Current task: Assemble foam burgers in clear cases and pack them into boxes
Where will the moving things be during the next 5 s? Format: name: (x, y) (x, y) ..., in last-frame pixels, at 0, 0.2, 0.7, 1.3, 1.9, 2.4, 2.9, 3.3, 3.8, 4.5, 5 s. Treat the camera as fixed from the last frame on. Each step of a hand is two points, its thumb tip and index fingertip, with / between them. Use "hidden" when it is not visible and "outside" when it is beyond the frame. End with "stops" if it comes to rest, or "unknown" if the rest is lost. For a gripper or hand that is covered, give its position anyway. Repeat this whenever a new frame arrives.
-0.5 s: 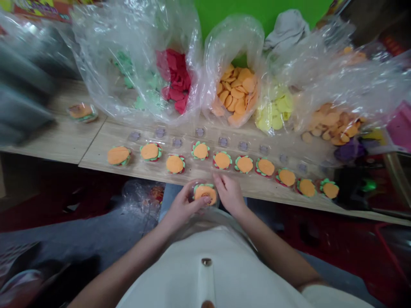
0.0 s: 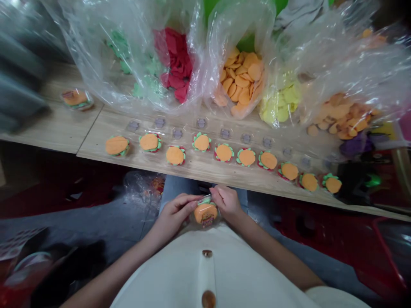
foam burger in clear plastic case: (205, 212) (205, 218) (204, 226) (210, 219) (207, 226) (203, 227) (203, 215) (204, 198) (197, 213) (201, 202) (202, 217)
left hand: (196, 205)/(202, 201) (195, 208)/(202, 206) (200, 214)/(205, 214) (203, 207)/(204, 206) (201, 213)/(204, 213) (197, 215)/(199, 217) (203, 223)/(199, 206) (210, 202)/(206, 183) (197, 197)/(199, 196) (201, 203)/(197, 188) (198, 209)/(198, 206)
right hand: (211, 191)/(215, 202) (212, 204)/(216, 209) (209, 215)/(214, 221) (218, 208)/(226, 214) (217, 215)/(221, 219) (213, 215)/(216, 222) (211, 200)/(215, 209) (211, 183)/(215, 193) (199, 196)/(207, 203) (215, 195)/(215, 201) (214, 213)/(217, 218)

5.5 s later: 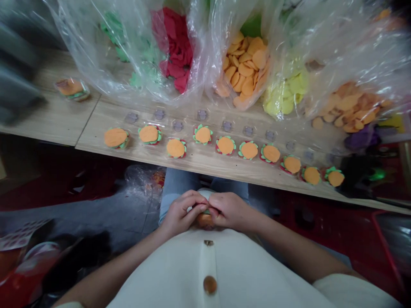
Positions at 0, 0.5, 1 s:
foam burger in clear plastic case: (205, 218) (206, 196) (210, 199)
left hand: (206, 206)/(209, 206) (198, 186)/(198, 186) (201, 196)/(204, 186)
right hand: (211, 211)/(215, 214) (221, 188)/(222, 194) (218, 189)/(222, 196)

